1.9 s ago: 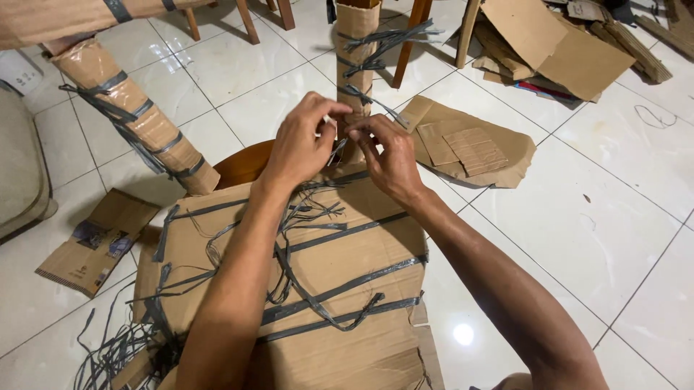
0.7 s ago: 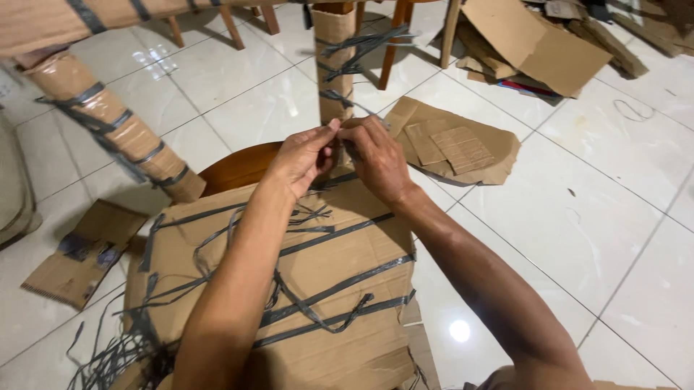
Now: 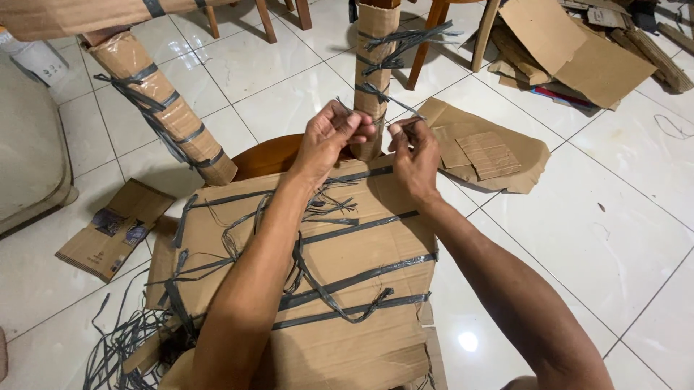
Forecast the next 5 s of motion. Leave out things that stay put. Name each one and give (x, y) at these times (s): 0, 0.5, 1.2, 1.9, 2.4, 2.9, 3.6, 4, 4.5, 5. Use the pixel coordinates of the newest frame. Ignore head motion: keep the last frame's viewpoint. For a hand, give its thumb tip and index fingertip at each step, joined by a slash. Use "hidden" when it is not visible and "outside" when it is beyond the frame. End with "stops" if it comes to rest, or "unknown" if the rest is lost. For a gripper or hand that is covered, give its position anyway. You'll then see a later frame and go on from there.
left hand: (357, 115)/(353, 118) (365, 117)/(358, 110) (376, 121)/(379, 119) (340, 102)/(339, 108) (368, 137)/(366, 133) (373, 122)/(373, 120) (369, 134)/(366, 118) (365, 130)/(362, 130) (371, 127)/(373, 120) (370, 126)/(369, 120)
right hand: (396, 125)/(394, 129) (394, 128)/(392, 133) (380, 127)/(377, 118) (386, 118)/(382, 116) (375, 116)/(374, 112) (374, 129)/(369, 124) (375, 124)/(369, 125) (377, 119)/(374, 125) (375, 124)/(374, 124) (379, 126)/(377, 122)

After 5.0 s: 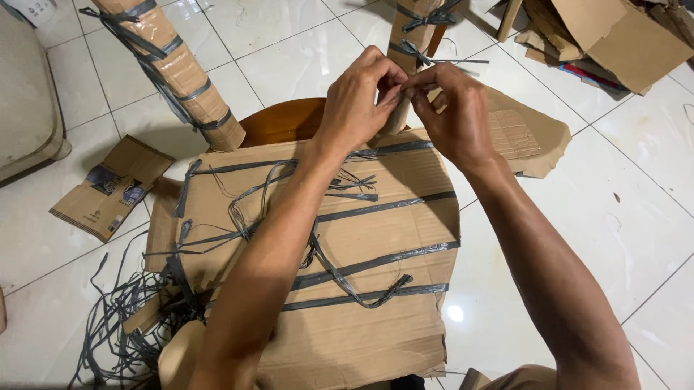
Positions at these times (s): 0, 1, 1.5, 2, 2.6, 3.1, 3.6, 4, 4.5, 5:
dark grey plastic string: (345, 286) (345, 286) (345, 286) (345, 286) (345, 286) (345, 286) (345, 286) (338, 280) (370, 217) (438, 183)
left hand: (399, 93)/(398, 86) (411, 79)/(406, 89) (406, 88)/(405, 87) (407, 91)/(402, 90) (402, 85)/(399, 85) (403, 70)/(399, 69) (334, 98)/(324, 96) (262, 214)/(263, 203) (295, 248)/(291, 232) (294, 252)/(294, 238)
right hand: (410, 93)/(409, 89) (415, 84)/(422, 83) (413, 88)/(418, 89) (412, 91)/(418, 91) (415, 91)/(418, 90) (438, 94)/(448, 80) (533, 57)/(540, 46) (337, 270)/(348, 254) (372, 209)/(368, 213) (448, 183)/(441, 187)

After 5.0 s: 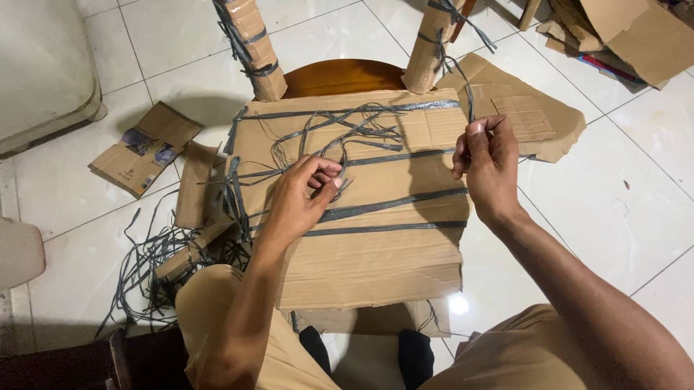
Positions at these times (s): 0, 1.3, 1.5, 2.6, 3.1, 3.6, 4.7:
dark grey plastic string: (473, 121) (484, 120) (488, 119) (434, 68) (418, 58) (408, 50) (422, 49)
left hand: (338, 183)/(339, 170) (327, 173)/(331, 168) (328, 173)/(332, 169) (434, 79)/(415, 48) (408, 44)/(399, 25) (408, 40)/(409, 44) (401, 40)/(402, 39)
right hand: (481, 124)/(474, 128) (493, 123)/(484, 126) (495, 121)/(486, 124) (442, 52)/(439, 48) (443, 58)/(427, 56) (443, 64)/(430, 57) (457, 61)/(452, 56)

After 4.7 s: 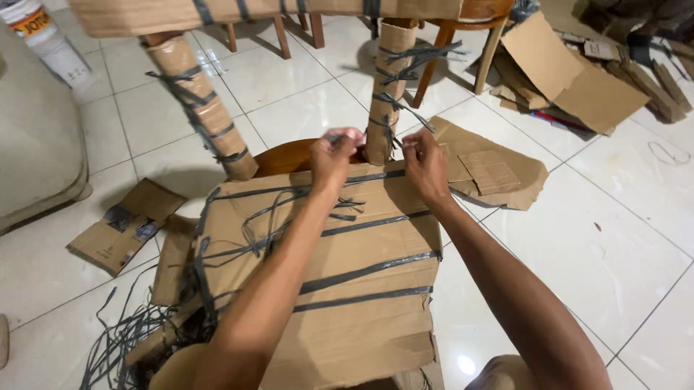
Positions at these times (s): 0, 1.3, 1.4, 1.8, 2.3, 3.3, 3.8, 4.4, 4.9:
dark grey plastic string: (374, 139) (374, 143) (371, 138) (377, 169) (378, 162) (378, 164) (377, 162) (377, 162) (371, 163)
left hand: (353, 134)/(354, 133) (354, 120)/(360, 123) (352, 131)/(358, 133) (357, 157)/(360, 151) (379, 180)/(387, 167) (374, 170)/(378, 164) (375, 172)/(379, 165) (361, 170)/(353, 147) (351, 171)/(353, 164)
right hand: (406, 147)/(402, 143) (405, 141)/(398, 135) (408, 146)/(403, 141) (404, 173)/(398, 166) (375, 184)/(371, 176) (388, 167)/(386, 154) (389, 161)/(386, 152) (396, 154)/(393, 149) (396, 161)/(394, 156)

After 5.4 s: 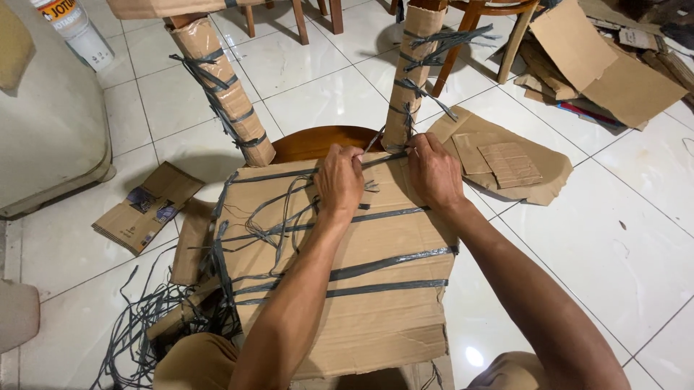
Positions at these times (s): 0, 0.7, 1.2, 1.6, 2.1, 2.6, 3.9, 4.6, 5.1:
dark grey plastic string: (390, 145) (394, 153) (396, 152) (394, 151) (387, 144) (395, 147) (400, 142) (402, 138) (404, 137)
left hand: (356, 160)/(361, 155) (374, 167)/(376, 166) (383, 168)/(384, 166) (383, 166)/(383, 165) (393, 165)/(393, 163) (390, 156)/(392, 153) (401, 138)/(400, 142) (366, 124)/(374, 128) (394, 132)/(395, 126)
right hand: (411, 152)/(411, 148) (411, 150)/(410, 146) (409, 149)/(410, 144) (404, 146)/(408, 140) (395, 148)/(391, 142) (400, 156)/(388, 148) (405, 148)/(404, 146) (431, 135)/(429, 141) (421, 134)/(423, 142)

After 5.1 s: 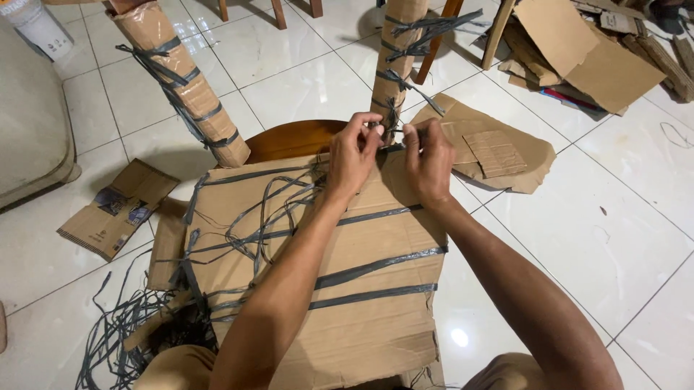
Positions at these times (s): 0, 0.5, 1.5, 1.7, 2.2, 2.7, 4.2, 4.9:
left hand: (379, 126)/(380, 119) (389, 132)/(394, 127) (369, 118)/(371, 119) (385, 126)/(386, 124) (395, 130)/(389, 118) (393, 125)/(390, 113) (384, 139)/(383, 129) (383, 125)/(383, 134)
right hand: (408, 128)/(411, 136) (410, 122)/(403, 126) (395, 132)/(390, 125) (392, 134)/(388, 125) (391, 130)/(392, 122) (395, 140)/(392, 133) (397, 136)/(398, 129) (393, 131)/(395, 128)

